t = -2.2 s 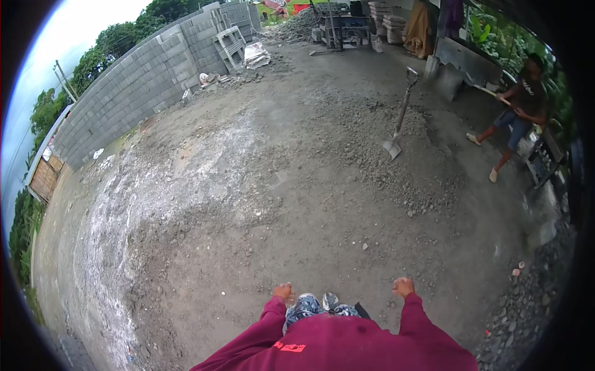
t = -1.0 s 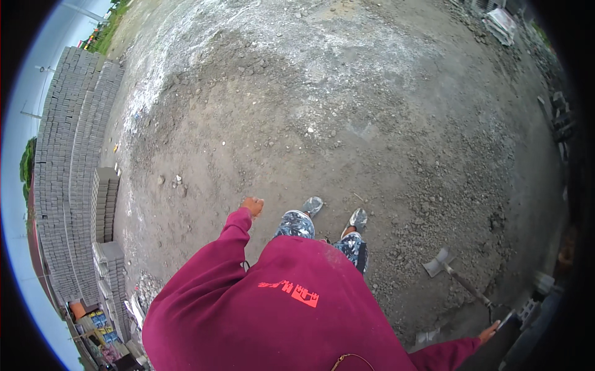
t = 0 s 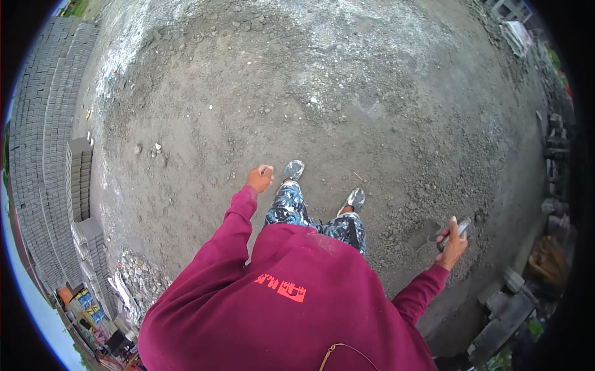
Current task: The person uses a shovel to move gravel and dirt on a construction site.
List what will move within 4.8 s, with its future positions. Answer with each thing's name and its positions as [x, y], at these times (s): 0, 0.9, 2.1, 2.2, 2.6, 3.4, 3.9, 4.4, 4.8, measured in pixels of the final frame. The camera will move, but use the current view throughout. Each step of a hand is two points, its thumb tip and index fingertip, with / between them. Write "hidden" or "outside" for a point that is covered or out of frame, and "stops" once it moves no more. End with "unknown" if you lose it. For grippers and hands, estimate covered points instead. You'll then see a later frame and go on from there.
metal shovel with D-handle: [439, 237] [316, 114] [302, 68] [303, 69] [298, 81] [293, 102] [361, 196] [282, 116] [276, 89]
left hand: [271, 169]/[271, 169] [328, 129]/[325, 134] [311, 83]/[310, 86] [315, 85]/[313, 89] [304, 69]/[302, 73] [303, 82]/[299, 83] [359, 201]/[355, 189] [288, 126]/[284, 130] [283, 104]/[282, 107]
right hand: [455, 219]/[454, 226] [350, 174]/[348, 179] [320, 100]/[319, 104] [325, 103]/[324, 106] [316, 116]/[315, 117] [297, 176]/[292, 179] [263, 252]/[260, 253] [294, 179]/[295, 184] [286, 125]/[287, 129]

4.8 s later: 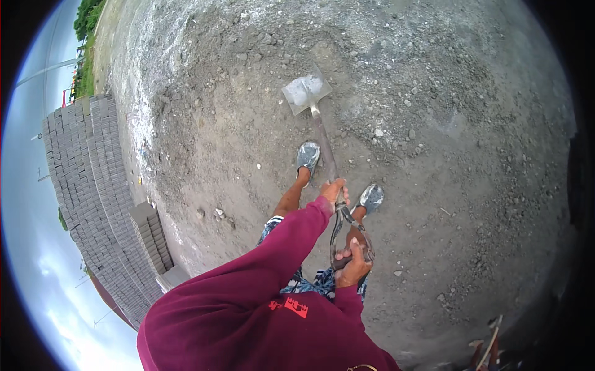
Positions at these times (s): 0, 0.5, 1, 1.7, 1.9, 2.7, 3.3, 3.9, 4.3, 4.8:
metal shovel with D-handle: [328, 158] [341, 166] [303, 117] [296, 101] [290, 99] [361, 170] [453, 294] [330, 157] [318, 133] [311, 94]
left hand: [344, 180]/[344, 183] [361, 188]/[361, 192] [322, 140]/[323, 143] [303, 89]/[302, 94] [297, 88]/[296, 91] [369, 144]/[365, 145] [439, 287]/[434, 279] [339, 163]/[338, 168] [334, 170]/[333, 173] [321, 121]/[321, 124]
right hand: [356, 241]/[358, 245] [387, 242]/[383, 252] [333, 191]/[331, 200] [324, 171]/[323, 174] [321, 168]/[319, 171] [350, 280]/[346, 280] [349, 351]/[346, 351] [346, 241]/[359, 232] [337, 222]/[337, 225] [312, 164]/[319, 163]

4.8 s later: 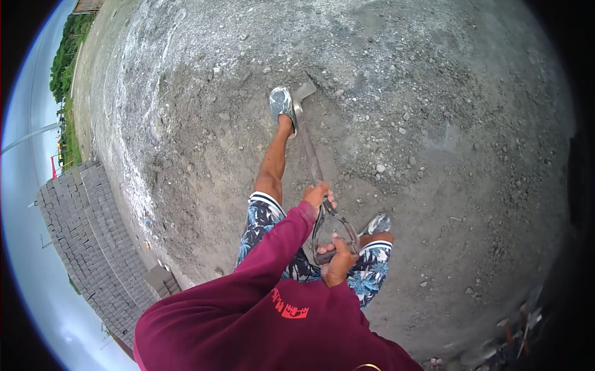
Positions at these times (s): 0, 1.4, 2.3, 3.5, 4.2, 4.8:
metal shovel with D-handle: [313, 162] [304, 125] [414, 226] [273, 206] [237, 167] [249, 161]
left hand: [328, 185]/[328, 187] [303, 105]/[303, 111] [425, 193]/[420, 189] [298, 211]/[299, 214] [270, 179]/[272, 182] [279, 177]/[281, 180]
right hand: [334, 238]/[339, 233] [358, 207]/[356, 206] [372, 323]/[368, 324] [322, 273]/[331, 262] [286, 218]/[288, 215] [294, 212]/[296, 210]

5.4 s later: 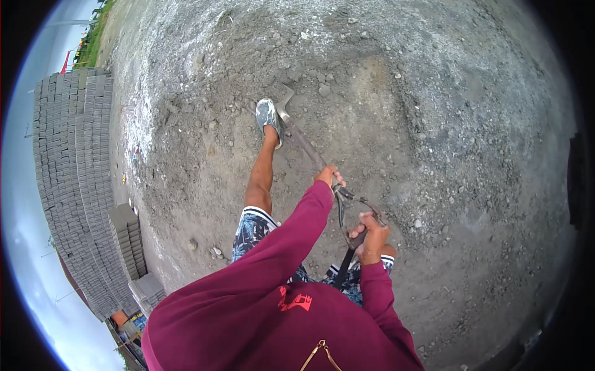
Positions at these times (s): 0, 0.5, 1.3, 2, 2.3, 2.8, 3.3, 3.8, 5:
metal shovel with D-handle: [311, 153] [309, 145] [269, 136] [371, 285] [457, 365] [375, 302] [338, 227] [354, 184] [377, 145]
left hand: [331, 172]/[333, 177] [331, 157]/[333, 164] [266, 117]/[265, 121] [382, 255]/[376, 248] [459, 364]/[462, 352] [377, 301]/[368, 303] [345, 232]/[342, 233] [359, 195]/[354, 197] [388, 172]/[383, 178]
right hand: [358, 223]/[361, 221] [368, 201]/[371, 202] [328, 207]/[332, 207] [337, 365]/[334, 364] outside outside [353, 322]/[362, 310] [368, 281]/[378, 270] [420, 232]/[418, 232]

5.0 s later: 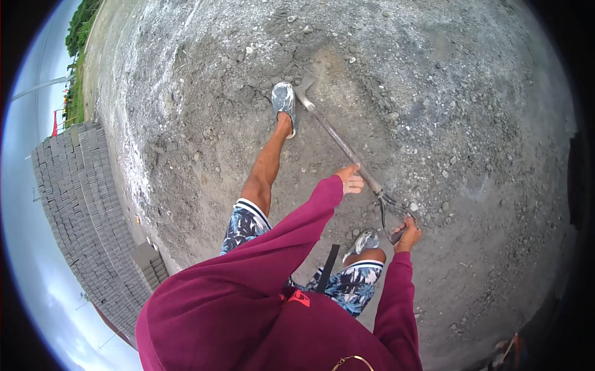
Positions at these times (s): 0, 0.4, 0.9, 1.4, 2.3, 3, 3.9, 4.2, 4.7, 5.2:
metal shovel with D-handle: [339, 142] [323, 151] [306, 146] [314, 161] [460, 360] [253, 269] [131, 203] [114, 187] [121, 182] [130, 176]
left hand: [357, 166]/[357, 172] [323, 134]/[323, 140] [308, 127]/[307, 132] [310, 125]/[310, 133] [449, 348]/[445, 341] [292, 262]/[297, 264] [133, 253]/[138, 256] [108, 243]/[110, 246] [116, 248]/[118, 252] [125, 237]/[128, 242]
right hand: [408, 218]/[406, 219] [385, 242]/[384, 243] [368, 235]/[366, 236] [365, 264]/[365, 264] outside outside [145, 210]/[155, 212] [136, 204]/[138, 204] [145, 205]/[148, 206] [152, 198]/[154, 200]

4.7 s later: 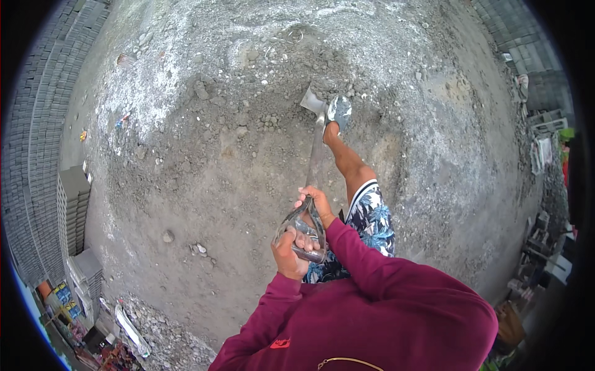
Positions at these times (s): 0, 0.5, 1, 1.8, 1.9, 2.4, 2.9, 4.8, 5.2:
metal shovel with D-handle: [314, 160] [307, 153] [317, 154] [275, 142] [276, 135] [261, 68] [265, 101] [258, 138] [241, 173]
left hand: [291, 233]/[294, 239] [271, 215]/[275, 222] [296, 208]/[298, 214] [262, 210]/[267, 217] [255, 201]/[262, 209] [214, 90]/[225, 89] [229, 164]/[240, 155] [229, 229]/[233, 220] [218, 248]/[222, 243]
right hand: [303, 189]/[302, 191] [290, 178]/[288, 181] [306, 170]/[308, 176] [276, 146]/[277, 152] [280, 141]/[278, 146] [262, 86]/[265, 87] [265, 127]/[267, 129] [261, 147]/[263, 149] [240, 175]/[245, 179]

